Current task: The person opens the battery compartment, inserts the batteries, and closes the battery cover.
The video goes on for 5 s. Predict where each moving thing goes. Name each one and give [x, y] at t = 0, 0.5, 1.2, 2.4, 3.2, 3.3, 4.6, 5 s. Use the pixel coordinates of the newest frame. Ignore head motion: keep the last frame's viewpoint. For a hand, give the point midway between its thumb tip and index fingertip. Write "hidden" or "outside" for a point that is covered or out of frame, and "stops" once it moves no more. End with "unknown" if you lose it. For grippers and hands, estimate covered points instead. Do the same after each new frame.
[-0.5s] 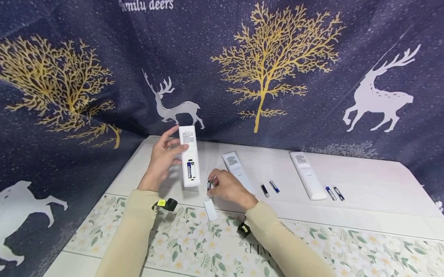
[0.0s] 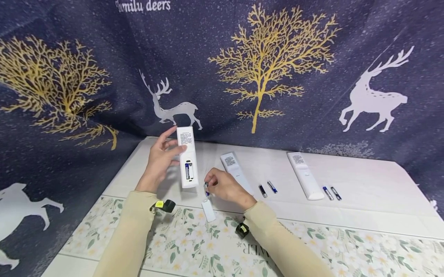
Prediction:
blue and silver battery: [207, 189] [208, 178] [205, 171] [197, 174] [195, 169] [195, 169] [198, 170] [198, 171]
right hand: [206, 186] [207, 175] [203, 169] [193, 178] [195, 164] stops

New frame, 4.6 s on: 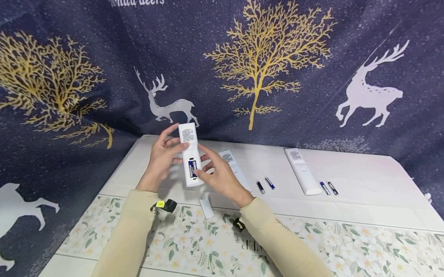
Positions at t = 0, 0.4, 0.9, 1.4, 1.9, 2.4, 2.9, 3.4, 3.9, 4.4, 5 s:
white battery cover: [207, 208] [207, 208] [207, 208] [207, 208] [207, 208] [207, 208] [207, 207] [204, 207] [207, 197] [210, 182] [204, 167]
left hand: [180, 134] [182, 135] [182, 135] [180, 134] [175, 134] [171, 132] [172, 133] [171, 133] [172, 132] [174, 133] [176, 133]
right hand: [195, 159] [195, 161] [195, 161] [195, 167] [202, 173] [202, 202] [203, 207] [200, 206] [202, 194] [207, 178] [202, 162]

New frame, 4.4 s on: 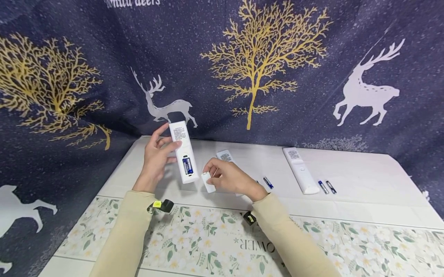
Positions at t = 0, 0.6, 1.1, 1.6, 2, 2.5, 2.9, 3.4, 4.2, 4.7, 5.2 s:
white battery cover: [208, 182] [201, 167] [193, 165] [191, 167] [190, 167] [190, 167] [191, 167] [191, 167] [191, 167] [193, 167] [192, 171]
right hand: [205, 179] [200, 163] [194, 159] [191, 160] [190, 161] [195, 145] [191, 145] [189, 145] [190, 146] [191, 146] [191, 151]

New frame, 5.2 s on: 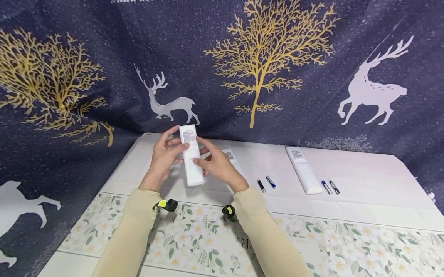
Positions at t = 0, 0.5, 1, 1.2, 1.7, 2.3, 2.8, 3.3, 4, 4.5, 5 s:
white remote control: [191, 155] [193, 159] [194, 163] [193, 164] [193, 166] [192, 168] [192, 169] [194, 171] [196, 172] [194, 172] [192, 170]
white battery cover: [194, 169] [194, 173] [193, 177] [193, 178] [194, 180] [193, 182] stops
left hand: [181, 135] [181, 140] [181, 144] [181, 146] [181, 148] [182, 151] [181, 153] [181, 154] [182, 156] [181, 157] [186, 150]
right hand: [194, 149] [193, 153] [193, 158] [194, 160] [194, 162] [193, 165] [193, 167] [193, 168] [194, 168] [194, 169] [201, 165]

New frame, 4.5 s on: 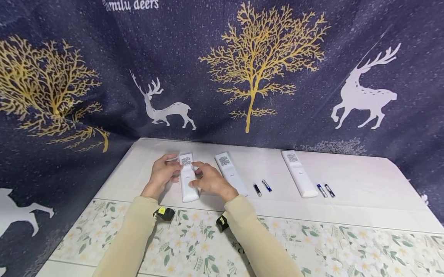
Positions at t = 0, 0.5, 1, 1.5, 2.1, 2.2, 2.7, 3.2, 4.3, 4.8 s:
left hand: [177, 161] [183, 154] [200, 149] [209, 151] [216, 156] [217, 156] [218, 156] [219, 156] [220, 151] [220, 150]
right hand: [190, 173] [197, 169] [213, 159] [228, 155] [234, 162] [234, 163] [232, 170] [230, 170] [231, 173] [230, 176]

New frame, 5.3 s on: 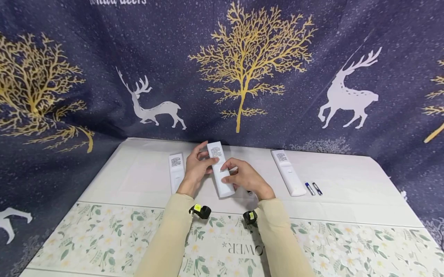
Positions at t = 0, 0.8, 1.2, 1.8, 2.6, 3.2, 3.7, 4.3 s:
white battery cover: [224, 182] [225, 178] [224, 178] [225, 172] [235, 163] [237, 166] stops
right hand: [222, 177] [223, 173] [220, 173] [225, 165] [236, 157] [239, 160] [243, 161] [243, 162]

